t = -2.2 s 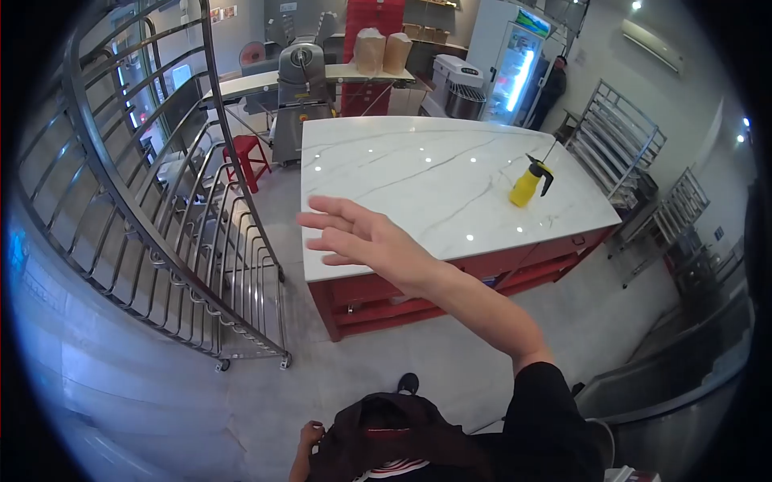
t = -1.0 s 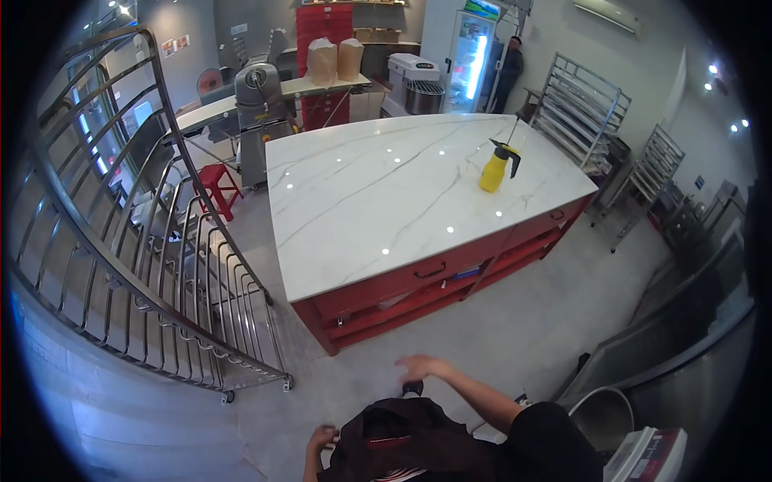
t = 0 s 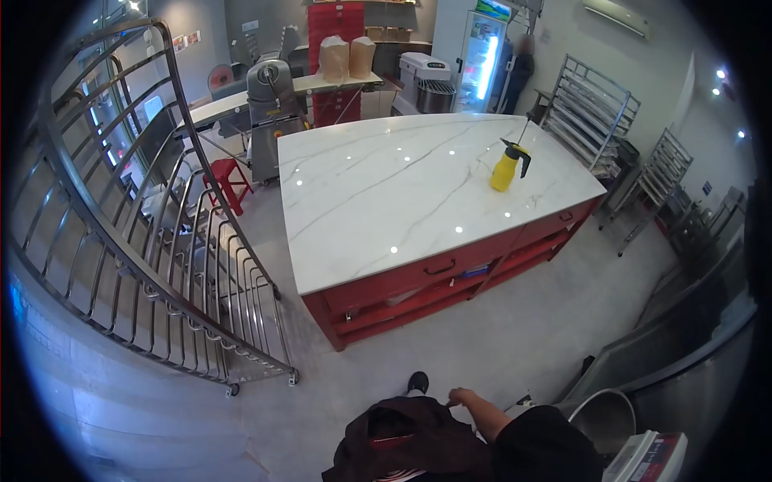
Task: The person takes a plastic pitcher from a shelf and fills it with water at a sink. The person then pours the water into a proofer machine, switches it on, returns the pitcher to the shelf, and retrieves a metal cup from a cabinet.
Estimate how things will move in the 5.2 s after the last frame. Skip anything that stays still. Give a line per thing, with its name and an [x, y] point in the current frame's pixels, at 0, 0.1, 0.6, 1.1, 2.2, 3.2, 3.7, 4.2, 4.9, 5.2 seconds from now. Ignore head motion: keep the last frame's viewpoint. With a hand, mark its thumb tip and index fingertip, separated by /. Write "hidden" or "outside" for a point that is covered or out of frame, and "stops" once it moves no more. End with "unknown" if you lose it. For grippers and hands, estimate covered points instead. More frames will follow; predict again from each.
left hand: [338, 478]/[330, 475] outside/[328, 480] [335, 401]/[329, 393] [337, 466]/[331, 463] [370, 436]/[363, 435] [387, 412]/[378, 410] [368, 450]/[360, 448] outside [91, 444]/[98, 447] unknown
right hand: [442, 407]/[450, 401] [446, 405]/[455, 401] [395, 386]/[396, 378] [444, 395]/[446, 388] [419, 326]/[416, 318] [437, 362]/[437, 353] [406, 338]/[402, 329] [348, 431]/[341, 423] [132, 446]/[127, 448] unknown

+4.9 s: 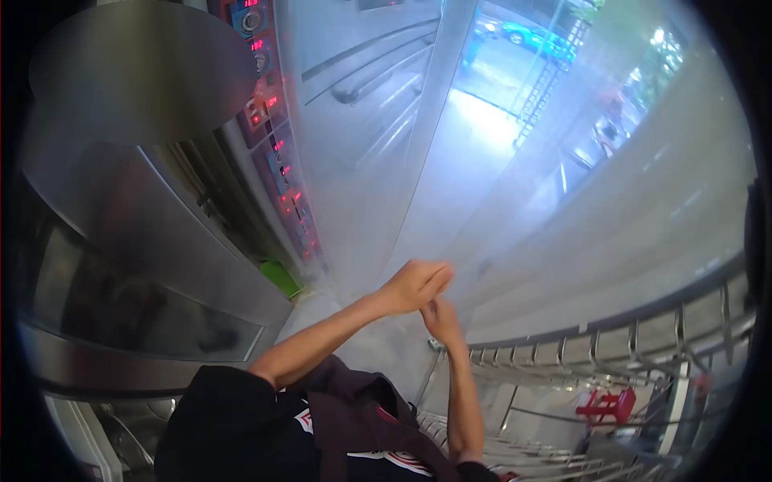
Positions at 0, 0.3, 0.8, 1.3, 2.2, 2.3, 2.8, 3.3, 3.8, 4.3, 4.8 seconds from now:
clear plastic strip curtain: [428, 169] [450, 133] [560, 129] [578, 174] hidden hidden hidden hidden hidden hidden hidden
left hand: [446, 274]/[438, 284] [463, 119]/[449, 93] [485, 82]/[485, 61] [486, 102]/[484, 95] [497, 81]/[496, 80] [503, 59]/[502, 57] outside outside outside outside unknown
right hand: [422, 308]/[424, 290] [463, 192]/[471, 172] [533, 128]/[560, 127] [575, 156]/[588, 146] [519, 154]/[521, 158] [522, 154]/[524, 159] [543, 137]/[543, 140] [526, 116]/[530, 120] [516, 99]/[518, 102] [517, 106]/[518, 109] unknown

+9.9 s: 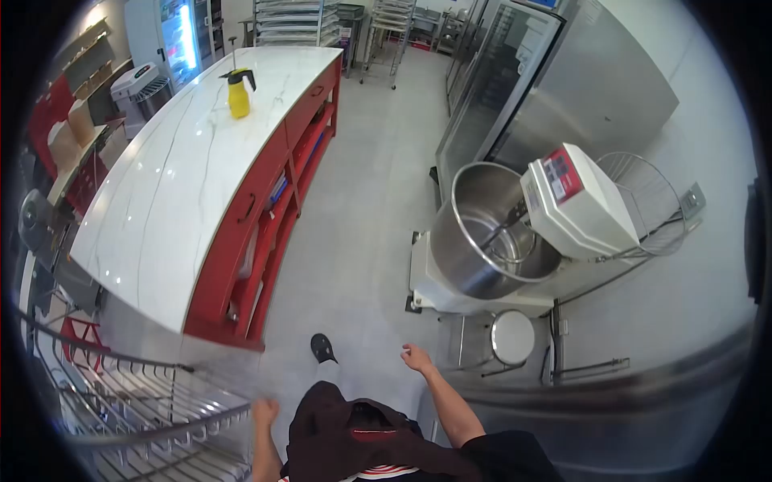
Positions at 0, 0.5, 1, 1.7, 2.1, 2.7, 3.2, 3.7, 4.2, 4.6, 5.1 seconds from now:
glass proofer door: [492, 96] [492, 96] [492, 96] [492, 96] [492, 96] [504, 67] [450, 61] [437, 81] [468, 99] hidden hidden
left hand: [275, 401]/[269, 405] [285, 240]/[280, 252] [341, 154]/[339, 160] [346, 99]/[344, 101] [374, 84]/[372, 86] [394, 75]/[391, 76] [419, 70]/[419, 71] [428, 84]/[427, 86] [418, 72]/[417, 74] [398, 62]/[396, 64] [414, 55]/[412, 57]
right hand: [403, 357]/[405, 349] [410, 302]/[415, 303] [422, 194]/[424, 196] [422, 122]/[424, 126] [450, 91]/[456, 91] [458, 64]/[459, 67] [413, 74]/[412, 76] [388, 86]/[388, 89] [411, 105]/[411, 106] [449, 94]/[449, 95] [446, 81]/[445, 83]

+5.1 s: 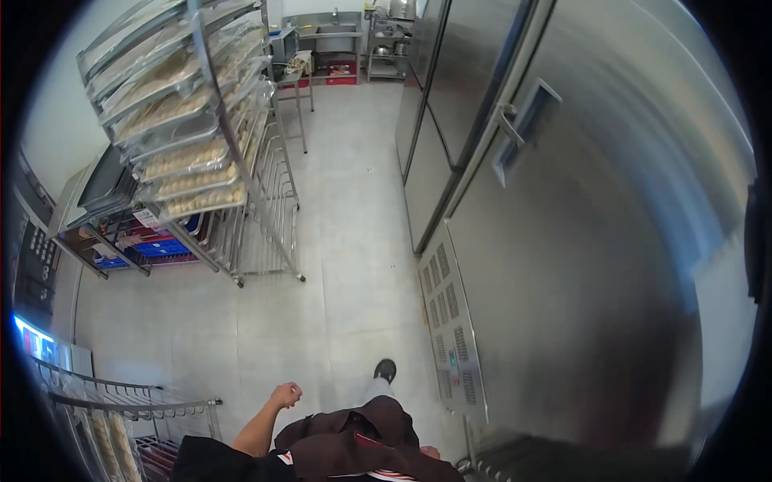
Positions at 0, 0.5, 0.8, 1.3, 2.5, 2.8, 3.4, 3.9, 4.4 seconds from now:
left hand: [300, 392]/[298, 394] [308, 282]/[307, 288] [305, 205]/[305, 211] [323, 120]/[322, 125] [353, 45]/[352, 46] [367, 31]/[364, 32] outside outside outside
right hand: [420, 446]/[419, 447] [435, 227]/[435, 228] [409, 203]/[410, 205] [399, 143]/[401, 147] [396, 67]/[397, 69] [396, 50]/[397, 52] [416, 29]/[418, 31] [432, 9]/[433, 11] [437, 8]/[439, 10]

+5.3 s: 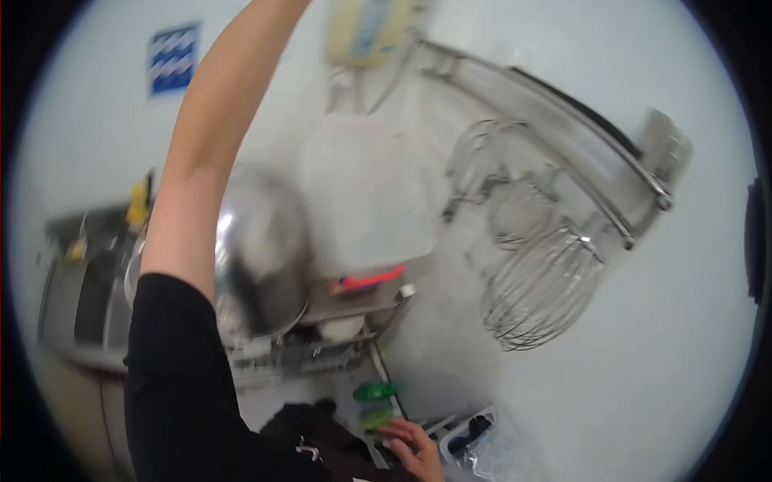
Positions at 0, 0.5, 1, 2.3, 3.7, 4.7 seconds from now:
translucent plastic pitcher: [334, 93] [108, 367] [71, 412] [66, 272] [72, 259] [72, 258]

